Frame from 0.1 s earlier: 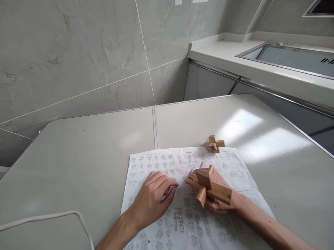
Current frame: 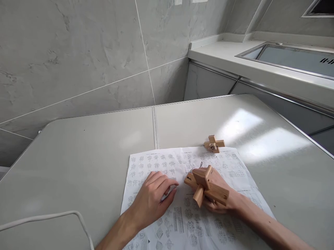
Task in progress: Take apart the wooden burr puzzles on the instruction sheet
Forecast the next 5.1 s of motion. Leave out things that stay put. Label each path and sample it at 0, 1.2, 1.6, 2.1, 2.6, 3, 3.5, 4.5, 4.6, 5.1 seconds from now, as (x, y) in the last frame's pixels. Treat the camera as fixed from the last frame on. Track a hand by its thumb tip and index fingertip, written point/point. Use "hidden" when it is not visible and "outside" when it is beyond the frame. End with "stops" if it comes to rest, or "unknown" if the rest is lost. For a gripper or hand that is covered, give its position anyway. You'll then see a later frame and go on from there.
flat reddish wooden slat with narrow notch: (201, 178) (177, 189) (180, 190) (182, 187) (184, 187) (185, 187) (171, 197) (140, 163) (137, 166) (137, 166)
flat reddish wooden slat with wide notch: (208, 187) (169, 193) (172, 192) (172, 187) (174, 181) (174, 181) (180, 167) (178, 169) (177, 171) (172, 184)
flat reddish wooden slat with closed slot: (202, 187) (174, 192) (178, 192) (179, 191) (178, 188) (178, 189) (184, 174) (184, 175) (183, 177) (176, 190)
left hand: (174, 189)/(178, 187) (188, 221)/(171, 169) (191, 224)/(175, 169) (187, 229)/(175, 172) (181, 215)/(175, 186) (183, 219)/(173, 189) (174, 195)/(167, 192) (141, 161)/(142, 160) (147, 164)/(147, 162) (162, 177)/(167, 178)
right hand: (194, 195)/(199, 194) (187, 176)/(193, 191) (183, 182)/(192, 195) (185, 186)/(187, 200) (185, 192)/(187, 200) (184, 189)/(186, 200) (187, 174)/(190, 189) (187, 176)/(190, 191) (186, 178)/(190, 193) (185, 195)/(178, 187)

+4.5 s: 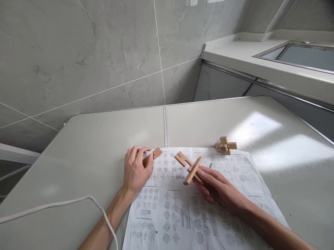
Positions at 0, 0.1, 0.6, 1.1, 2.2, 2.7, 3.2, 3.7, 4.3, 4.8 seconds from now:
flat reddish wooden slat with wide notch: (188, 165) (186, 167) (182, 178) (183, 178) (184, 177) (184, 177) (184, 177) (183, 176) (180, 171) (182, 175)
flat reddish wooden slat with closed slot: (193, 171) (192, 173) (185, 184) (187, 183) (195, 184) (195, 186) (198, 185) (204, 184) (195, 179) (196, 176)
left hand: (152, 154)/(152, 154) (158, 158)/(158, 156) (172, 170)/(176, 172) (174, 171)/(179, 173) (173, 169)/(178, 172) (174, 170)/(178, 172) (173, 169)/(178, 173) (171, 168)/(177, 171) (177, 176)/(175, 172) (182, 184)/(184, 172)
right hand: (197, 171)/(199, 187) (196, 173)/(199, 189) (194, 188)/(187, 181) (197, 186)/(186, 173) (195, 180)/(194, 179) (195, 184)/(195, 181) (197, 182)/(200, 181) (197, 177)/(201, 177) (196, 179)/(193, 166) (198, 176)/(194, 165)

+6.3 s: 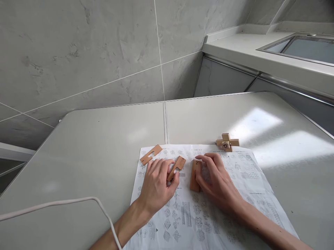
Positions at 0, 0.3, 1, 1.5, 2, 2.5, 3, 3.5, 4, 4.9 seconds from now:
flat reddish wooden slat with wide notch: (176, 168) (176, 167) (161, 154) (153, 160) stops
flat reddish wooden slat with closed slot: (196, 176) (192, 177) (167, 157) (160, 163) stops
pale wooden block with narrow notch: (226, 142) (226, 142) (226, 142) (226, 142) (226, 142) (226, 142) (226, 142) (226, 142) (215, 146) (188, 203)
pale wooden key block: (232, 142) (232, 142) (232, 142) (232, 142) (232, 142) (232, 142) (232, 142) (232, 142) (221, 145) (195, 204)
pale wooden block with wide notch: (225, 145) (225, 145) (225, 145) (225, 145) (225, 145) (225, 145) (225, 145) (225, 145) (215, 151) (181, 197)
left hand: (176, 172)/(176, 167) (178, 174)/(180, 167) (170, 171)/(181, 166) (176, 184)/(185, 190) (177, 185)/(182, 196) (178, 185)/(182, 196) (177, 185)/(182, 196) (175, 186)/(182, 197) (176, 186)/(183, 196) (200, 245)/(191, 190)
right hand: (199, 169)/(195, 160) (196, 174)/(192, 168) (198, 184)/(184, 170) (197, 181)/(186, 173) (196, 180)/(187, 181) (196, 180)/(187, 182) (196, 178)/(189, 181) (228, 140)/(215, 145) (217, 152)/(218, 172) (194, 221)/(198, 222)

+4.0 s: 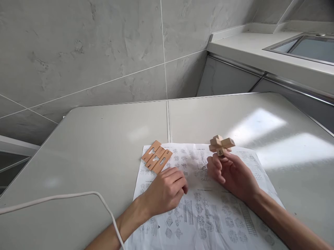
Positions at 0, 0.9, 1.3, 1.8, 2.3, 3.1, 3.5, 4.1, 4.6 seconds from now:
pale wooden block with narrow notch: (219, 145) (191, 201) (190, 204) (189, 199) (186, 196) (186, 190) (186, 188) (189, 191) (201, 200)
pale wooden key block: (225, 144) (198, 202) (199, 207) (197, 198) (191, 191) (195, 191) (195, 189) (198, 190) (185, 185)
pale wooden block with wide notch: (219, 149) (184, 194) (184, 200) (184, 193) (178, 186) (182, 193) (181, 191) (184, 193) (184, 192)
left hand: (178, 184)/(185, 194) (203, 242)/(194, 187) (207, 246)/(188, 191) (209, 232)/(186, 185) (203, 228)/(178, 186) (189, 198)/(180, 194) unknown
right hand: (220, 151)/(221, 170) (197, 218)/(201, 220) (193, 208)/(199, 215) (197, 193)/(191, 194) (193, 196)/(192, 195) (192, 195)/(192, 187) (195, 194)/(192, 184) (189, 204)/(191, 179) (199, 201)/(197, 182)

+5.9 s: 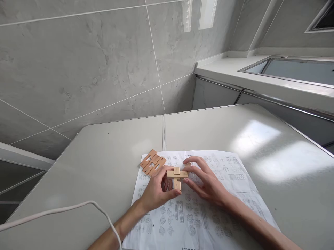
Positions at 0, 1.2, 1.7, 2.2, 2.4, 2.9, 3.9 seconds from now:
pale wooden block with narrow notch: hidden (187, 169) (185, 173) (185, 175) (185, 176) (184, 182) (147, 186)
pale wooden key block: (177, 174) (199, 167) (196, 176) (193, 180) (192, 181) (190, 185) (151, 183)
pale wooden block with wide notch: (177, 182) (177, 175) (178, 174) (179, 178) (179, 179) (179, 184) (142, 191)
left hand: (184, 192)/(178, 175) (184, 185)/(175, 168) (182, 184)/(177, 162) (187, 193)/(185, 165) (187, 193)/(185, 167) (187, 196)/(186, 169) (153, 189)/(145, 171)
right hand: (186, 179)/(183, 174) (199, 155)/(195, 158) (191, 165)/(187, 167) (188, 167)/(186, 165) (187, 169)/(185, 168) (186, 171)/(184, 170) (185, 175)/(180, 171)

